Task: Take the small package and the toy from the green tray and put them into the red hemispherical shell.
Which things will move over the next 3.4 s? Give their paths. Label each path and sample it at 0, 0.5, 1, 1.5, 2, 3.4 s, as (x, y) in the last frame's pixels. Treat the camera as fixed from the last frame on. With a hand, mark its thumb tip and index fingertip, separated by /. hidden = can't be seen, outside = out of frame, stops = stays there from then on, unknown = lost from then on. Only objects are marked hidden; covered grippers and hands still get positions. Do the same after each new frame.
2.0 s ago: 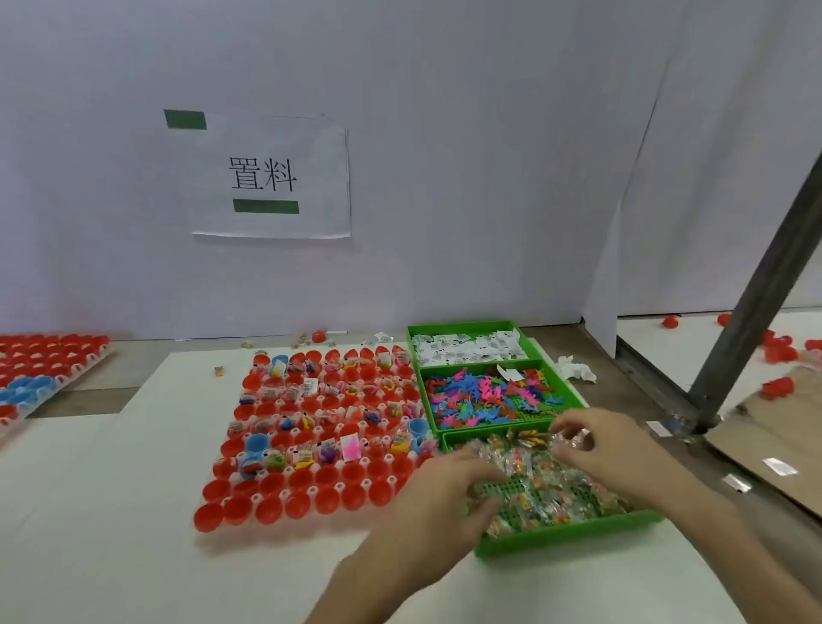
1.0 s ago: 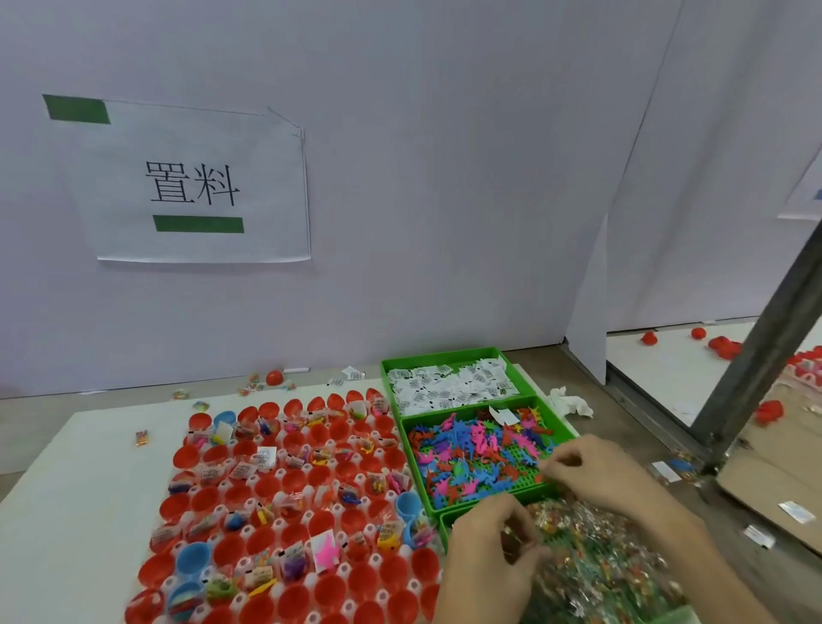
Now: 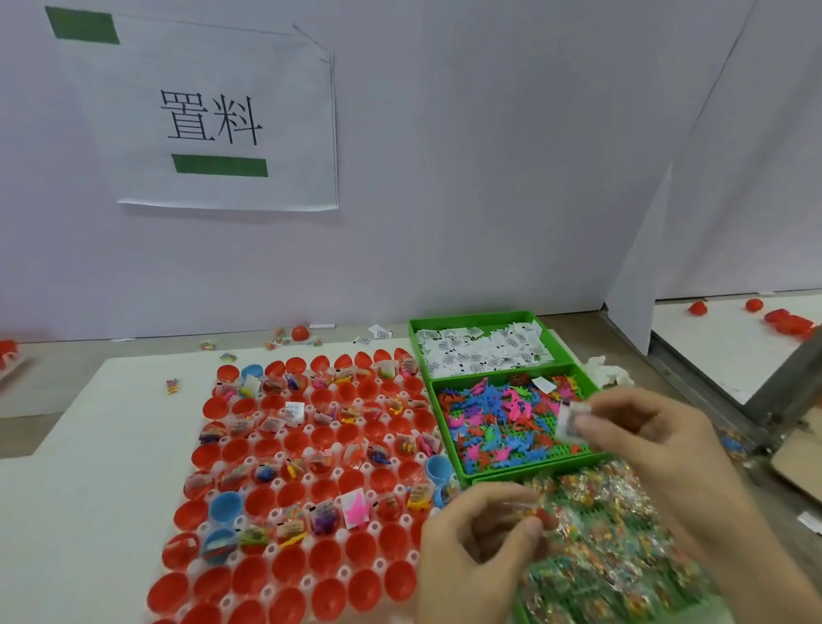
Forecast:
small white printed packet: (573, 423) (469, 551) outside outside outside outside
clear candy packet: (533, 517) (475, 560) outside outside outside hidden
left hand: (536, 534)/(545, 512) (474, 586)/(499, 566) outside outside outside outside
right hand: (576, 435)/(575, 418) (484, 521)/(493, 499) (447, 525)/(448, 512) (509, 507)/(500, 499) (509, 441)/(511, 437) outside

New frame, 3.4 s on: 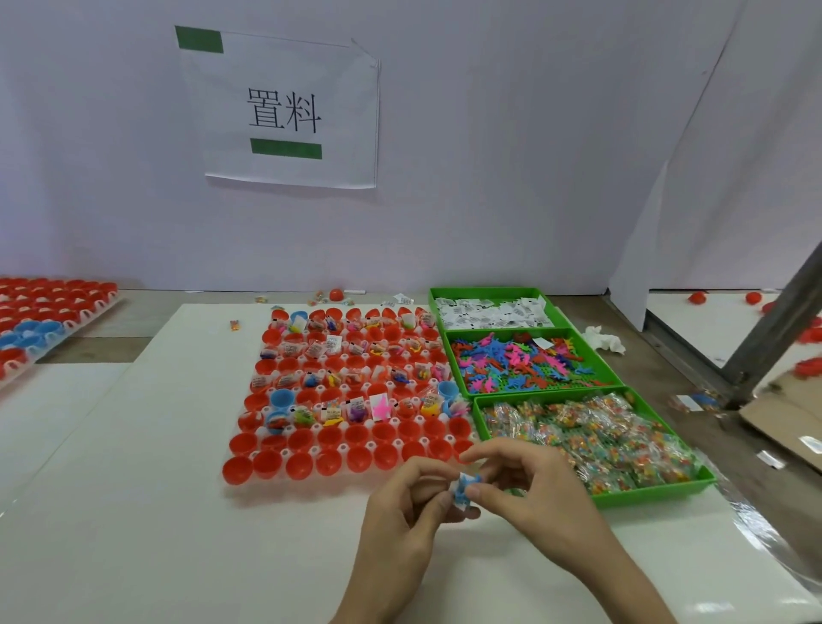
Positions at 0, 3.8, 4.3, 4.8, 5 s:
blue plastic toy: (464, 490) (238, 460) (238, 460) (238, 460) hidden

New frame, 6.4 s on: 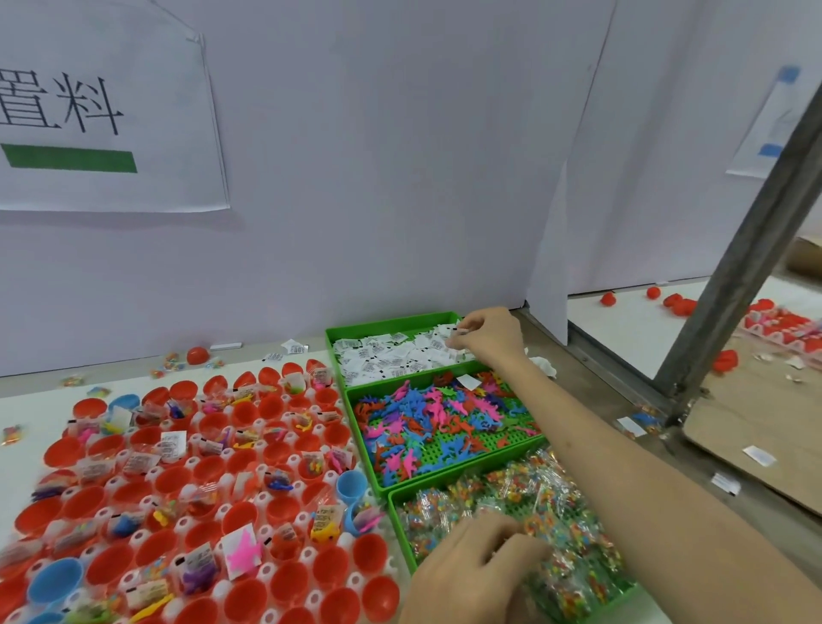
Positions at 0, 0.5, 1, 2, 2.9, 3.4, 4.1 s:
blue plastic toy: hidden hidden hidden hidden (409, 466) (402, 466) (280, 557)
small white printed packet: (457, 335) (483, 373) (414, 461) (438, 496) (396, 474) (395, 472) (278, 559)
left hand: (538, 560)/(568, 577) (453, 538)/(425, 569) (398, 470)/(395, 456) (439, 493)/(453, 465) (405, 480)/(406, 445) (404, 471)/(407, 461) (283, 571)/(281, 544)
right hand: (447, 341)/(452, 335) (452, 387)/(460, 380) (386, 483)/(420, 460) (480, 425)/(477, 416) (417, 460)/(414, 454) (408, 463)/(406, 459) (287, 573)/(278, 558)

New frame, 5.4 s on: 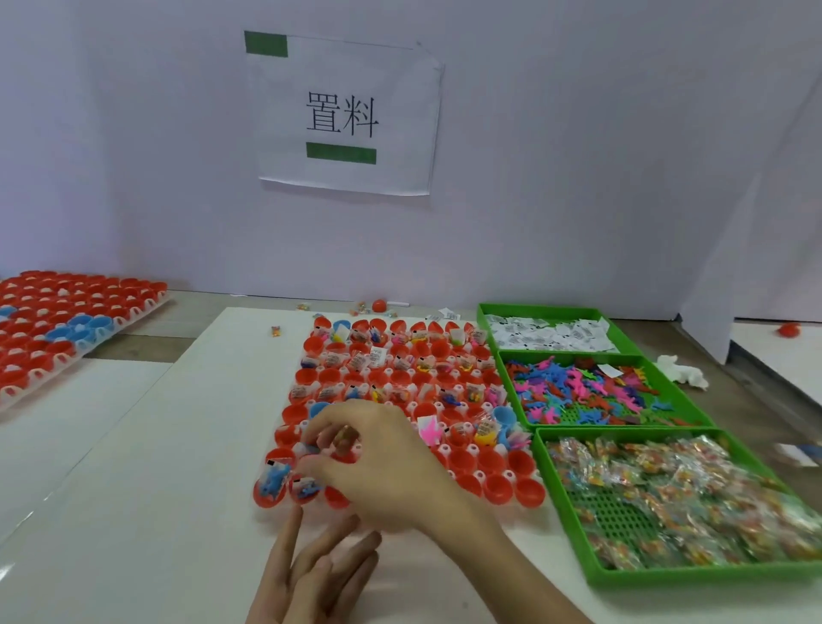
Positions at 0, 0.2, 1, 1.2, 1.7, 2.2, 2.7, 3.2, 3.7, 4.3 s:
blue plastic toy: hidden hidden hidden hidden hidden hidden (566, 395) (523, 395) (470, 478) (419, 460)
small white printed packet: hidden hidden (568, 330) (572, 327) (548, 396) (515, 463) (489, 482) (472, 476) (466, 479) (419, 465)
clear candy packet: hidden hidden hidden hidden (530, 421) (520, 470) hidden hidden hidden hidden
right hand: (298, 456)/(299, 434) (432, 359)/(425, 353) (580, 326)/(572, 335) (584, 325)/(578, 329) (556, 395)/(553, 357) (552, 410)/(554, 400) (558, 407)/(560, 397) (529, 404)/(532, 395) (471, 461)/(464, 445) (417, 451)/(417, 451)

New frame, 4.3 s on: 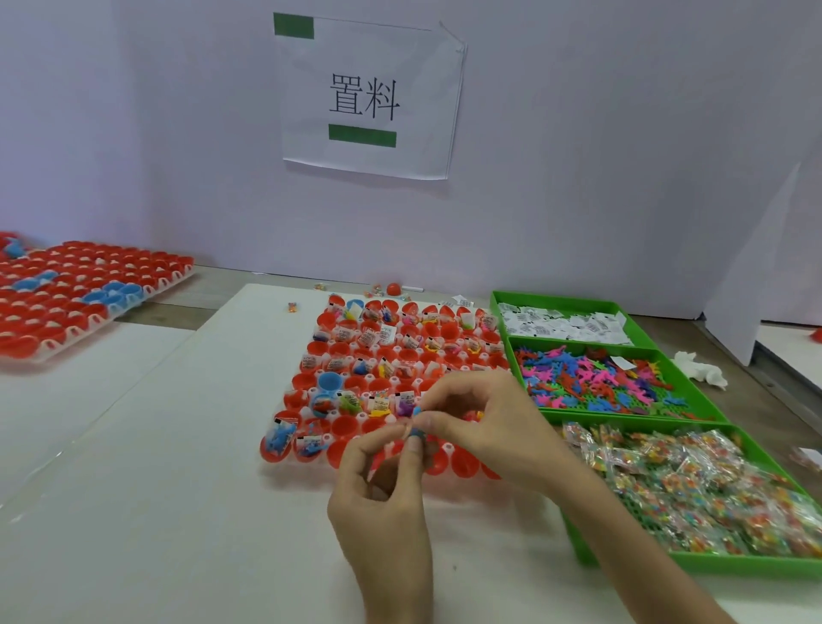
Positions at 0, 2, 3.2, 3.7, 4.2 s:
blue plastic toy: (416, 426) (338, 450) stops
small white printed packet: (416, 431) (345, 442) stops
small white printed packet: hidden hidden (533, 310) (462, 446) hidden
right hand: (414, 417)/(414, 417) (563, 340)/(561, 335) (529, 320)/(531, 296) (459, 455)/(434, 405) unknown

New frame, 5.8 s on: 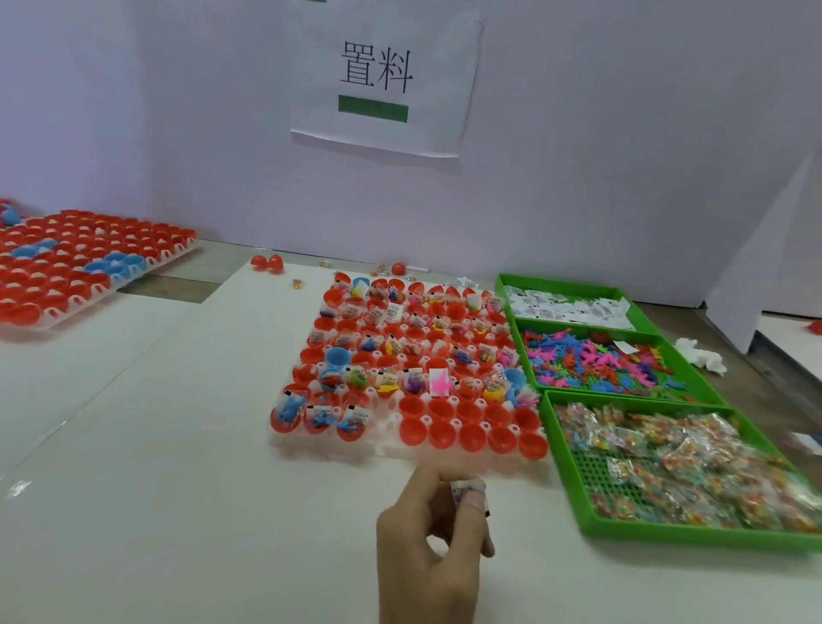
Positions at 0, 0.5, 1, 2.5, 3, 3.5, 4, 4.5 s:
small white printed packet: hidden hidden hidden (482, 481) (500, 481) (497, 489) (492, 467) (461, 489)
clear candy packet: hidden hidden outside (480, 472) (482, 478) (473, 484) (461, 488) (449, 491)

